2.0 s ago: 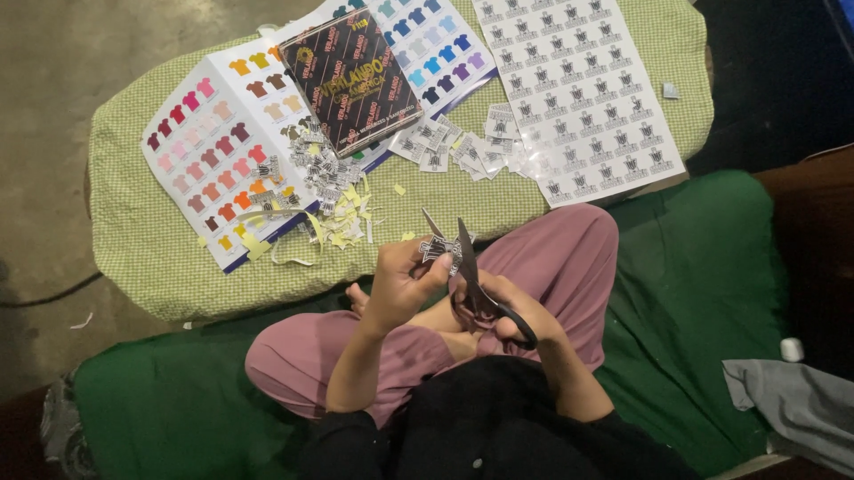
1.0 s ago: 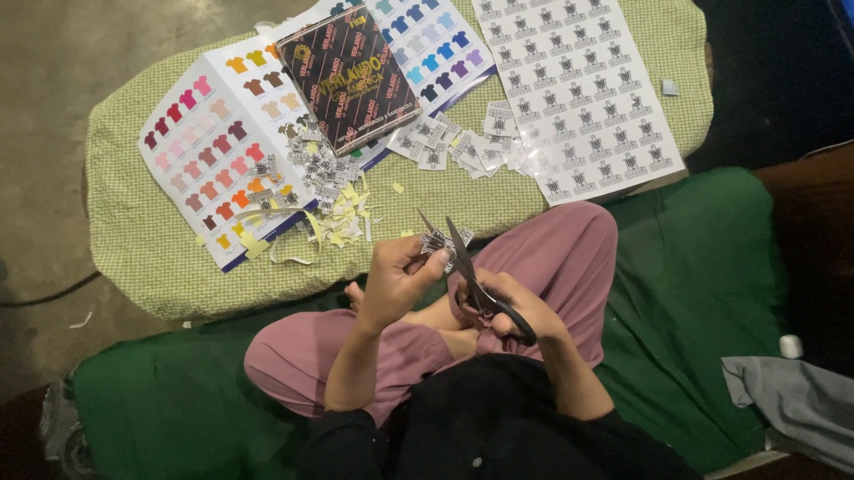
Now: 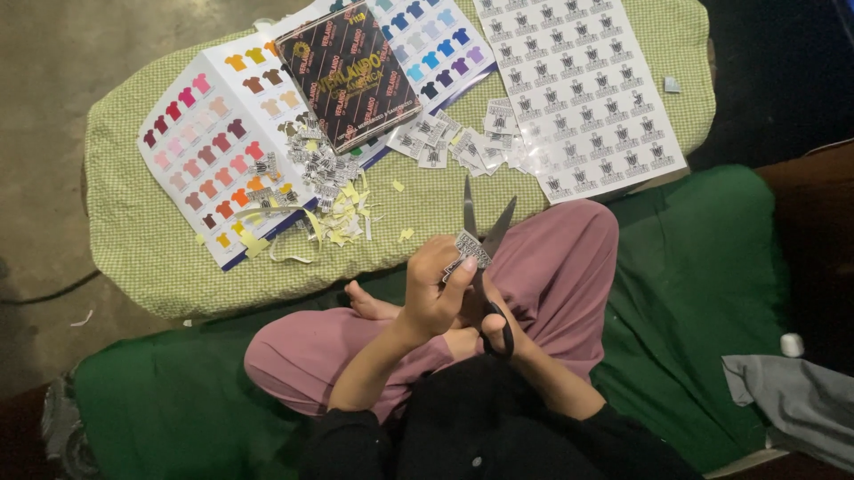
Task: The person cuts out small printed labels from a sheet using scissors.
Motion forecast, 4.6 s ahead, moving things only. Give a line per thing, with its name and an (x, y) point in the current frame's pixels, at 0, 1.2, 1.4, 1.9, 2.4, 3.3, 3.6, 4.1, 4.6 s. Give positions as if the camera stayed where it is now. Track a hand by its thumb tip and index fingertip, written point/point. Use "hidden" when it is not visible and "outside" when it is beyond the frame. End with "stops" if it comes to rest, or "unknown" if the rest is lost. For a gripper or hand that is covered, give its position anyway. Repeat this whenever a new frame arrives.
black-handled scissors: (476, 273) (468, 258) (469, 257) (468, 257) (469, 262) (473, 270) stops
small black-and-white printed label: (466, 253) (449, 231) (449, 229) (447, 230) (447, 235) (444, 240) (444, 253) stops
left hand: (475, 254)/(461, 283) (457, 230)/(453, 263) (458, 227)/(453, 257) (458, 230)/(444, 251) (460, 234)/(440, 255) (454, 243)/(434, 260) (460, 248)/(443, 264) stops
right hand: (496, 319)/(435, 258) (486, 310)/(436, 251) (487, 309)/(438, 253) (487, 305)/(444, 242) (491, 312)/(444, 249) (506, 326)/(454, 284) (494, 320)/(439, 266) (495, 327)/(440, 281) (500, 328)/(451, 291)

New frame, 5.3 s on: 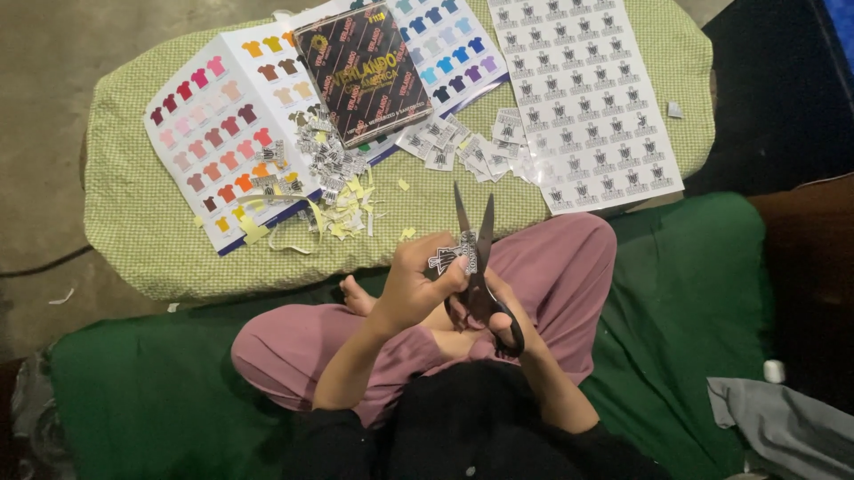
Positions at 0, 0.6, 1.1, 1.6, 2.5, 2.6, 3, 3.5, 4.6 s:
black-handled scissors: (478, 276) (477, 274) (479, 272) (478, 272) (479, 271) (479, 271) (482, 270) (480, 269) (460, 239)
small black-and-white printed label: (455, 255) (459, 256) (462, 255) (457, 256) (459, 257) (460, 257) (464, 257) (461, 258) (435, 210)
left hand: (467, 256)/(455, 273) (473, 255)/(458, 269) (474, 252)/(458, 265) (471, 257)/(457, 269) (475, 258)/(457, 273) (474, 258)/(458, 275) (475, 254)/(462, 273) (472, 254)/(460, 273) (442, 212)/(442, 238)
right hand: (508, 336)/(449, 292) (500, 338)/(447, 285) (505, 329)/(449, 266) (499, 336)/(447, 278) (500, 332)/(447, 273) (501, 329)/(451, 274) (503, 325)/(451, 261) (500, 327)/(449, 272) (475, 283)/(433, 232)

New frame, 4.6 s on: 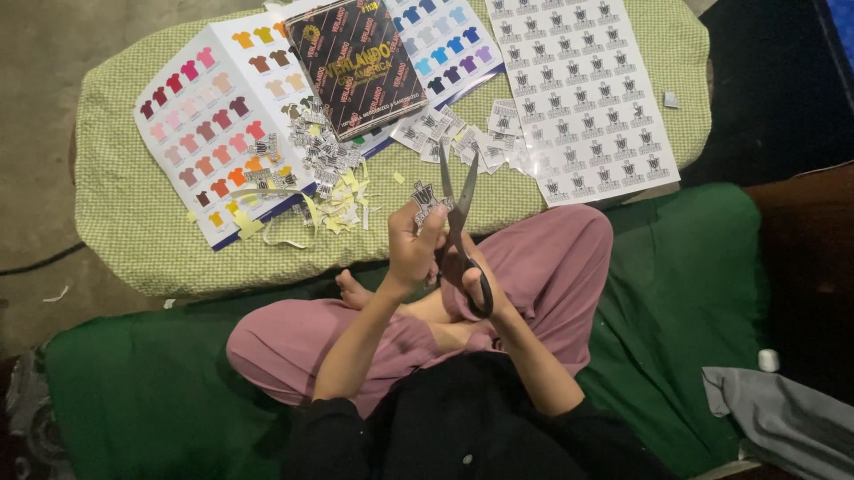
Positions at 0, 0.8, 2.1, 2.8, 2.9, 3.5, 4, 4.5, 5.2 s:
black-handled scissors: (455, 233) (456, 239) (459, 251) (459, 249) (458, 249) (463, 253) (462, 254) (461, 258) (461, 262)
left hand: (437, 206)/(437, 232) (445, 212)/(440, 238) (447, 215)/(442, 227) (450, 216)/(440, 244) (454, 218)/(442, 247) (453, 222)/(447, 253) (448, 221)/(447, 232) (445, 217)/(438, 240) (447, 223)/(435, 243)
right hand: (470, 277)/(428, 226) (469, 282)/(439, 215) (485, 295)/(433, 263) (489, 290)/(437, 264) (488, 290)/(441, 264) (496, 301)/(437, 264) (495, 302)/(443, 270) stops

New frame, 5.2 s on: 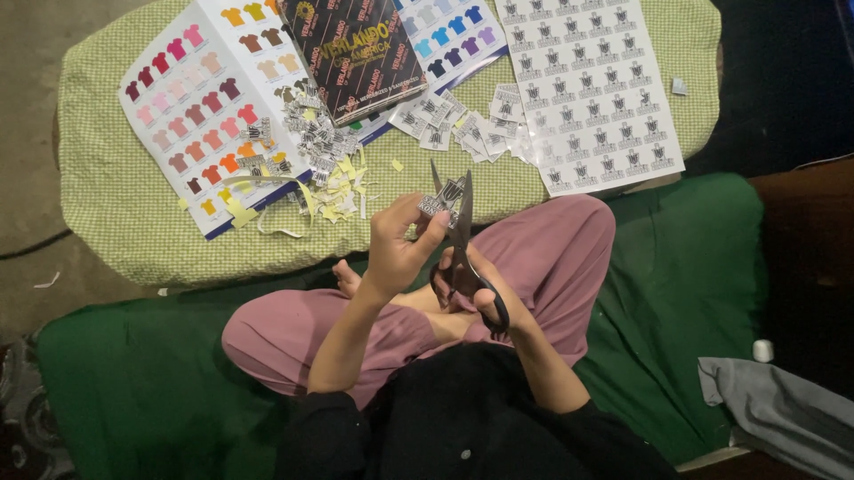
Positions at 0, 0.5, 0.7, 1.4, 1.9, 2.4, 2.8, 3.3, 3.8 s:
small black-and-white printed label: (444, 199) (443, 200) (444, 199) (448, 200) (445, 198) (444, 221) stops
left hand: (447, 212)/(434, 232) (450, 212)/(435, 235) (450, 213)/(435, 236) (451, 214)/(435, 231) (453, 213)/(440, 230) (461, 226)/(453, 249) (460, 223)/(449, 253) (461, 218)/(447, 246) (457, 231)/(457, 241)
right hand: (494, 300)/(440, 261) (501, 298)/(439, 262) (501, 299)/(438, 263) (494, 299)/(440, 265) (489, 301)/(437, 262) (488, 304)/(436, 238) (484, 301)/(434, 238) (486, 294)/(434, 240) (489, 292)/(433, 253)

